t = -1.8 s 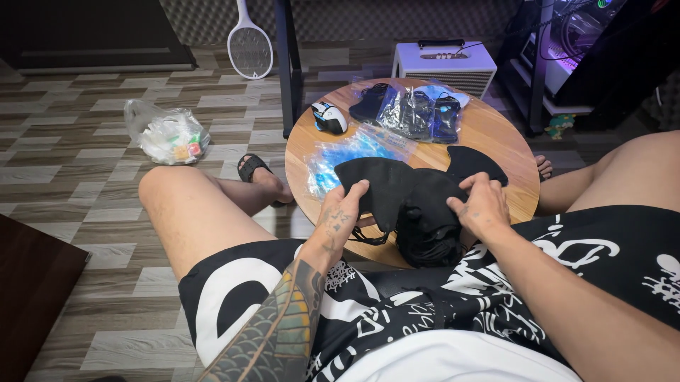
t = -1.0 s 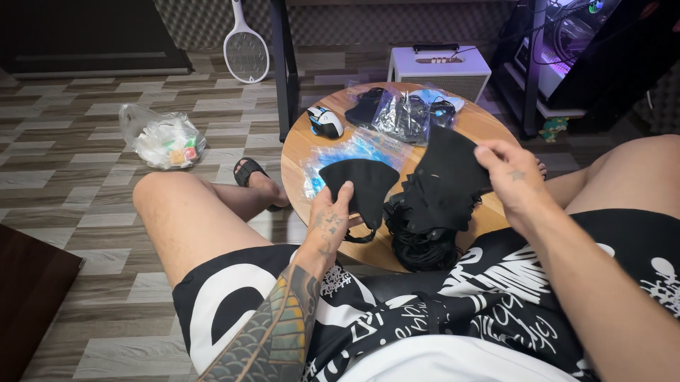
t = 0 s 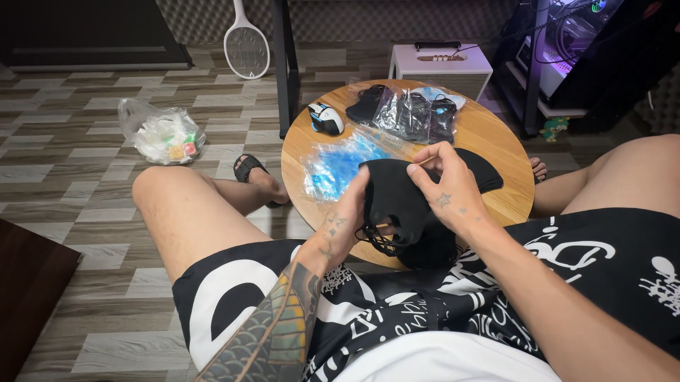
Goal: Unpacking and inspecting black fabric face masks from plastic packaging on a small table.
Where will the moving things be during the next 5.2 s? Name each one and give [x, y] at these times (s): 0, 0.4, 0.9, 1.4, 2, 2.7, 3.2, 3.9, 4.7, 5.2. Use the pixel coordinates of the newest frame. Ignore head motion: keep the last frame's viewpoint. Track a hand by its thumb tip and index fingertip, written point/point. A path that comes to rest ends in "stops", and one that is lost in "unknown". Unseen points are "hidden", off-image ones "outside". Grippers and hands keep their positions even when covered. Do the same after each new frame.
stack of black face masks: [391, 194] [400, 200] [401, 203] [401, 200] [370, 183] [372, 184] [366, 181] [371, 189] [392, 196] [399, 197]
black face mask: hidden hidden hidden hidden [426, 197] [435, 196] [458, 152] [399, 196] [397, 196] hidden
left hand: [374, 162]/[400, 186] [392, 177]/[405, 193] [366, 166]/[373, 165] [365, 163]/[375, 164] [365, 180]/[368, 188] [366, 181]/[366, 189] [360, 180]/[362, 188] [394, 182]/[394, 204] [379, 160]/[400, 183] [379, 159]/[387, 165]
right hand: [411, 169]/[415, 162] [415, 168]/[410, 164] [415, 176]/[408, 173] [417, 171]/[411, 166] [438, 194]/[453, 181] [454, 193]/[462, 184] [477, 138]/[481, 131] [402, 174]/[407, 170] [400, 172]/[404, 159] [415, 165]/[410, 168]

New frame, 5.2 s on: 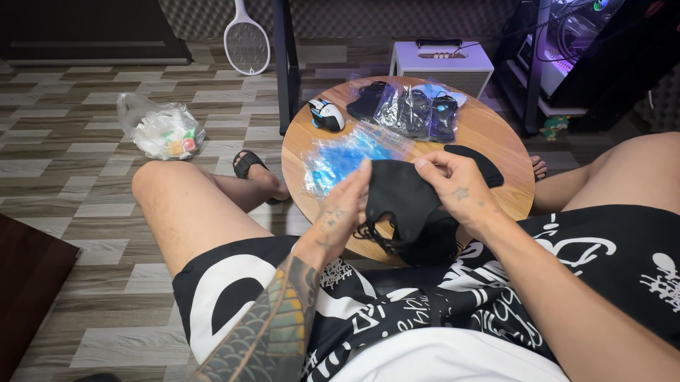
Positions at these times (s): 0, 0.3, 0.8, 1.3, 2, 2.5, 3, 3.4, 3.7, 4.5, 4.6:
stack of black face masks: [402, 195] [402, 197] [398, 193] [383, 180] [375, 179] [373, 179] [363, 176] [364, 176] [376, 185] [393, 186] [393, 186]
black face mask: hidden hidden hidden hidden [434, 193] [444, 193] [458, 175] [413, 187] [395, 189] stops
left hand: [382, 156]/[389, 163] [371, 164]/[374, 155] [363, 153]/[385, 159] [382, 185]/[381, 192] [375, 183]/[375, 188] [375, 182]/[373, 187] [363, 177]/[363, 185] [385, 178]/[383, 189] [397, 190]/[391, 203] [389, 175]/[397, 192] [388, 171]/[396, 188]
right hand: [418, 163]/[412, 167] [415, 164]/[406, 169] [414, 162]/[407, 166] [436, 176]/[443, 169] [456, 192]/[462, 182] [465, 186]/[467, 179] [485, 156]/[487, 153] [423, 157]/[423, 150] [403, 164]/[410, 160] [406, 159]/[407, 148] [407, 155]/[404, 153]

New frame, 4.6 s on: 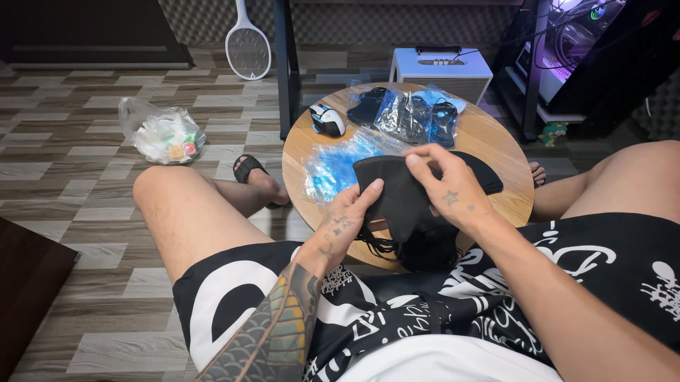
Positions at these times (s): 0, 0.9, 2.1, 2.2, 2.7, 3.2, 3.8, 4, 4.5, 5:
stack of black face masks: [393, 191] [396, 201] [388, 190] [385, 188] [374, 187] [367, 186] [373, 190] [376, 193] [394, 201] [398, 199]
black face mask: hidden hidden hidden hidden [426, 199] [440, 201] [390, 193] [391, 198] [399, 202] hidden
left hand: [388, 176]/[397, 193] [354, 162]/[364, 160] [392, 189]/[387, 200] [386, 188]/[380, 199] [379, 186]/[374, 195] [372, 184]/[364, 193] [399, 197]/[390, 200] [403, 202]/[395, 205] [387, 175]/[393, 195] [358, 161]/[368, 158]
right hand: [407, 160]/[404, 158] [409, 175]/[397, 178] [413, 152]/[401, 159] [424, 149]/[409, 159] [433, 210]/[452, 185] [458, 181]/[461, 177] [392, 163]/[393, 156] [392, 169]/[396, 163] [396, 173]/[400, 164] [413, 164]/[404, 162]

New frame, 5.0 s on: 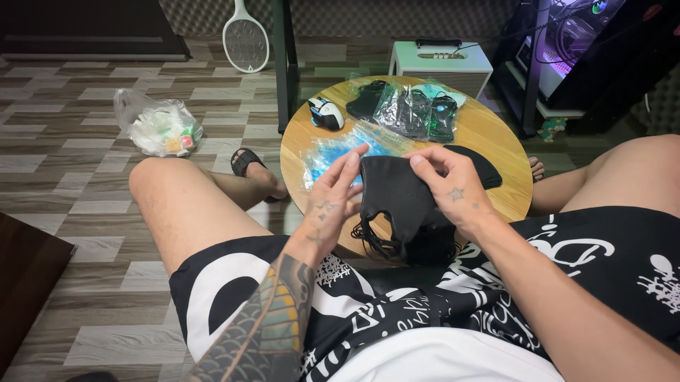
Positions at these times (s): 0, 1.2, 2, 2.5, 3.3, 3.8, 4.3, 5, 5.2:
stack of black face masks: [398, 193] [389, 187] [369, 181] [364, 181] [381, 191] [392, 192] [399, 198] [393, 194] [389, 190]
black face mask: hidden hidden [430, 197] [447, 178] [399, 194] [397, 192] hidden hidden hidden
left hand: [358, 154]/[369, 151] [379, 176]/[380, 185] [360, 173]/[359, 179] [355, 173]/[354, 178] [393, 178]/[397, 192] [387, 169]/[393, 183] [363, 158]/[370, 153] [403, 185]/[407, 198] [393, 184]/[391, 195]
right hand: [414, 158]/[405, 155] [425, 149]/[417, 160] [442, 204]/[461, 189] [478, 152]/[474, 148] [405, 163]/[408, 159] [404, 156]/[402, 149] [413, 163]/[405, 168] [403, 159]/[394, 157] [423, 146]/[415, 153]

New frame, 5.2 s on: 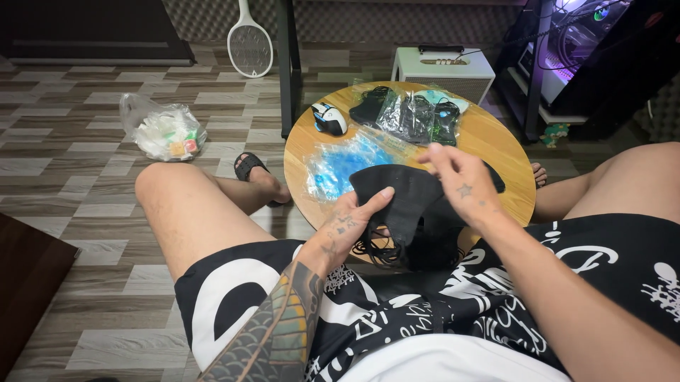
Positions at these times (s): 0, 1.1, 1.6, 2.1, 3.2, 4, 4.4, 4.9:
stack of black face masks: [393, 195] [381, 193] [378, 193] [372, 189] [391, 203] [410, 198] stops
black face mask: hidden [440, 196] [454, 186] [421, 179] [399, 203] hidden hidden hidden
left hand: [398, 189]/[395, 200] [384, 188]/[379, 195] [383, 186]/[378, 195] [383, 183]/[378, 197] [405, 189]/[403, 202] [373, 160]/[382, 157] stops
right hand: [427, 152]/[419, 159] [461, 197]/[473, 184] [479, 175]/[486, 170] [440, 146]/[440, 134] [411, 180]/[415, 168] [431, 169]/[421, 167] [423, 169]/[409, 173] [423, 173]/[410, 175]

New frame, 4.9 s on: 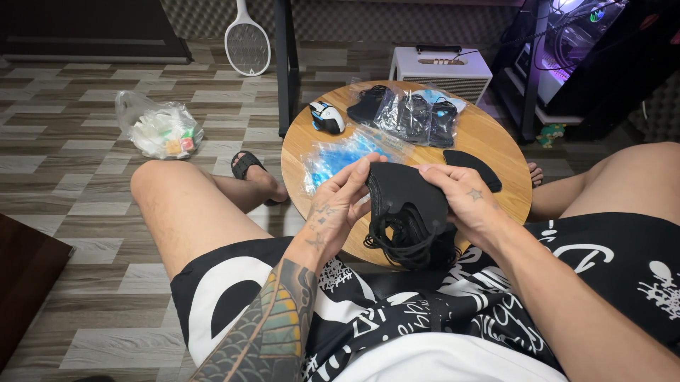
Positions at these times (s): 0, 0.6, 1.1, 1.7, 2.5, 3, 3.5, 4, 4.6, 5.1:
stack of black face masks: [406, 198] [395, 196] [373, 187] [374, 187] [372, 184] [378, 191] [413, 189] [431, 177] [461, 184] [445, 179]
black face mask: hidden hidden [430, 198] [439, 193] [449, 162] [393, 191] [415, 189] hidden hidden hidden
clear plastic bag with blue print: [340, 156] [340, 156] [340, 156] [340, 156] [340, 156] [340, 156] [340, 156] [340, 156] [360, 168] [358, 160]
left hand: [368, 161]/[378, 155] [403, 192]/[399, 197] [371, 180]/[365, 185] [372, 182]/[363, 185] [366, 182]/[360, 188] [401, 185]/[399, 199] [412, 169]/[409, 177] [424, 161]/[417, 168] [321, 189]/[314, 185] [322, 154]/[318, 149]
right hand: [421, 172]/[409, 173] [417, 163]/[404, 161] [442, 205]/[456, 189] [456, 196]/[469, 182] [471, 142]/[469, 133] [408, 172]/[418, 166] [430, 155]/[416, 155] [458, 141]/[447, 142] [464, 163]/[472, 174] [459, 159]/[449, 170]

